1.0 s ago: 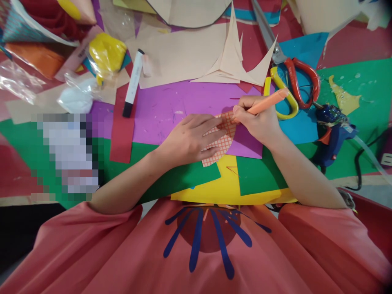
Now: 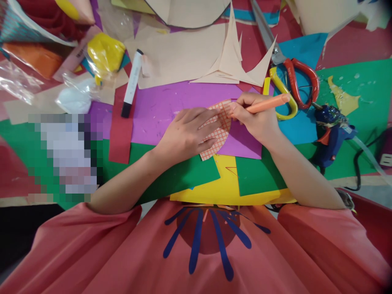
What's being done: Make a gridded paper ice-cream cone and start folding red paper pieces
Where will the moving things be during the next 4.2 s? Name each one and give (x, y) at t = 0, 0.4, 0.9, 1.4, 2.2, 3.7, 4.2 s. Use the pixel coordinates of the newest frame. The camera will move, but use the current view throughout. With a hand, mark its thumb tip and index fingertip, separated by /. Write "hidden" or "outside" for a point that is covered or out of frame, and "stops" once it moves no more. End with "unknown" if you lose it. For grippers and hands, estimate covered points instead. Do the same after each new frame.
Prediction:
orange-gridded beige paper piece: (219, 131) (219, 131) (219, 132) (220, 131) (219, 143) (218, 137) (218, 138)
left hand: (213, 135)/(221, 125) (215, 136)/(221, 124) (215, 136)/(220, 124) (214, 136)/(219, 125) (216, 142)/(224, 132) (213, 134)/(222, 126) (214, 135)/(220, 129)

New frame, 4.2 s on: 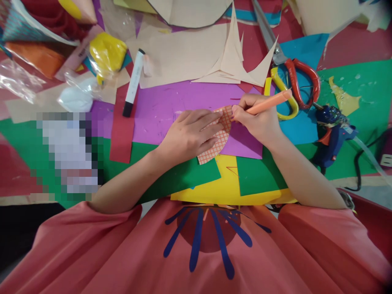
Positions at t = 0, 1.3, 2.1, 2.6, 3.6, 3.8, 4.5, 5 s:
orange-gridded beige paper piece: (219, 137) (218, 142) (219, 142) (219, 142) (210, 138) stops
orange marker pen: (264, 105) (267, 108) (264, 106) (265, 105) (276, 101) (280, 99) (266, 97) (250, 105)
small translucent pen cap: (148, 67) (148, 67) (148, 67) (148, 67) (148, 67) (157, 73) (188, 93) (212, 109)
left hand: (215, 135)/(221, 129) (216, 139)/(225, 130) (215, 138)/(224, 129) (216, 138)/(224, 129) (194, 117)/(203, 106) (152, 82)/(161, 56) (200, 101)/(196, 101) (216, 105)/(210, 106)
right hand: (226, 106)/(243, 118) (230, 98)/(244, 114) (230, 99)/(242, 113) (233, 102)/(247, 115) (247, 86)/(246, 100) (256, 82)/(248, 92) (255, 86)/(244, 89) (247, 94)/(235, 95)

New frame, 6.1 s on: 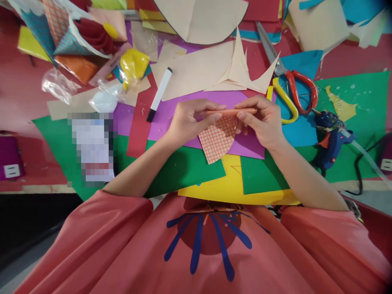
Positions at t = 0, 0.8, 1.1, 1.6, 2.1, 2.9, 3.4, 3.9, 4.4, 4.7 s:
orange-gridded beige paper piece: (217, 138) (229, 94) (208, 103) (210, 116) (214, 121) (224, 103) (222, 105) (222, 100) (220, 109) (222, 110)
orange marker pen: (230, 113) (199, 78) stops
left hand: (222, 116)/(224, 110) (202, 105)/(212, 87) (187, 76)/(220, 78) (213, 117)/(219, 102) (216, 105)/(225, 103) (214, 126)/(217, 128) (220, 112)/(211, 124) (211, 112)/(207, 117) (212, 113)/(203, 99) (216, 117)/(217, 98)
right hand: (236, 114)/(236, 109) (263, 94)/(260, 100) (232, 129)/(228, 131) (219, 148)/(214, 151) (245, 115)/(243, 116) (250, 98)/(256, 84) (230, 119)/(232, 105) (234, 117)/(235, 118) (234, 113)/(239, 115) (239, 111)/(249, 87)

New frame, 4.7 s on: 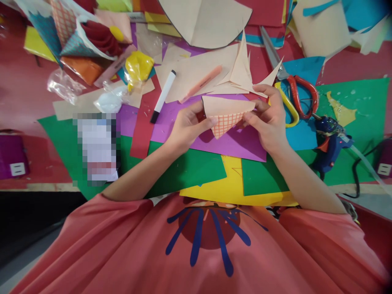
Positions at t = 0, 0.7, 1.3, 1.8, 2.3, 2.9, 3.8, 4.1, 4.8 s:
orange-gridded beige paper piece: (225, 114) (225, 128) (225, 131) (228, 131) (226, 124) (226, 124) (222, 127) (221, 130) (221, 130)
left hand: (219, 121)/(220, 102) (219, 129)/(240, 115) (225, 135)/(239, 121) (229, 133)/(234, 122) (227, 129)/(228, 115) (225, 127)/(225, 113) (221, 119)/(216, 116) (222, 119)/(218, 112) (222, 117)/(226, 110)
right hand: (241, 115)/(252, 92) (235, 119)/(236, 110) (236, 120)/(233, 108) (235, 119)/(237, 106) (226, 129)/(233, 108) (229, 127)/(228, 104) (228, 131)/(220, 111) (229, 135)/(220, 115) (231, 135)/(219, 115)

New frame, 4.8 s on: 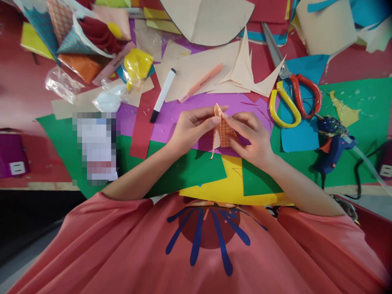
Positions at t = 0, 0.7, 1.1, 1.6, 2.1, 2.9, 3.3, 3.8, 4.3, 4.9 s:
orange-gridded beige paper piece: (221, 131) (221, 135) (223, 142) (202, 158) (203, 159) (206, 156) stops
left hand: (222, 117)/(227, 110) (225, 123)/(228, 110) (231, 127)/(233, 127) (234, 144)/(222, 157) (231, 146)/(223, 155) (228, 144)/(223, 149) (229, 145)/(225, 150) (229, 146)/(223, 151) (226, 152)/(222, 151) (223, 147)/(225, 148)
right hand: (231, 135)/(220, 115) (229, 136)/(217, 118) (230, 137)/(220, 125) (227, 139)/(220, 134) (226, 139)/(223, 137) (224, 136)/(227, 133) (222, 136)/(227, 135) (224, 134)/(227, 135) stops

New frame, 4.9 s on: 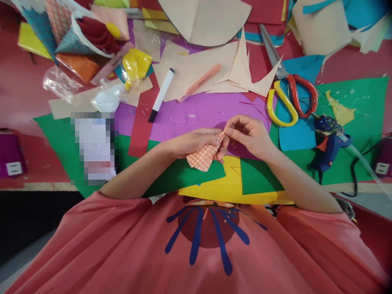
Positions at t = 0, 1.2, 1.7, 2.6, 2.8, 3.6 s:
orange-gridded beige paper piece: (204, 154) (221, 141) (223, 137) (223, 129) (222, 130) (224, 109)
left hand: (222, 146)/(224, 147) (227, 133)/(232, 137) (232, 131)/(233, 135) (226, 124)/(235, 122) (225, 124)/(235, 121) (198, 86)/(208, 99)
right hand: (222, 130)/(227, 132) (238, 113)/(240, 116) (229, 125)/(234, 122) (229, 128)/(224, 109) (230, 128)/(220, 113) (235, 118)/(241, 111)

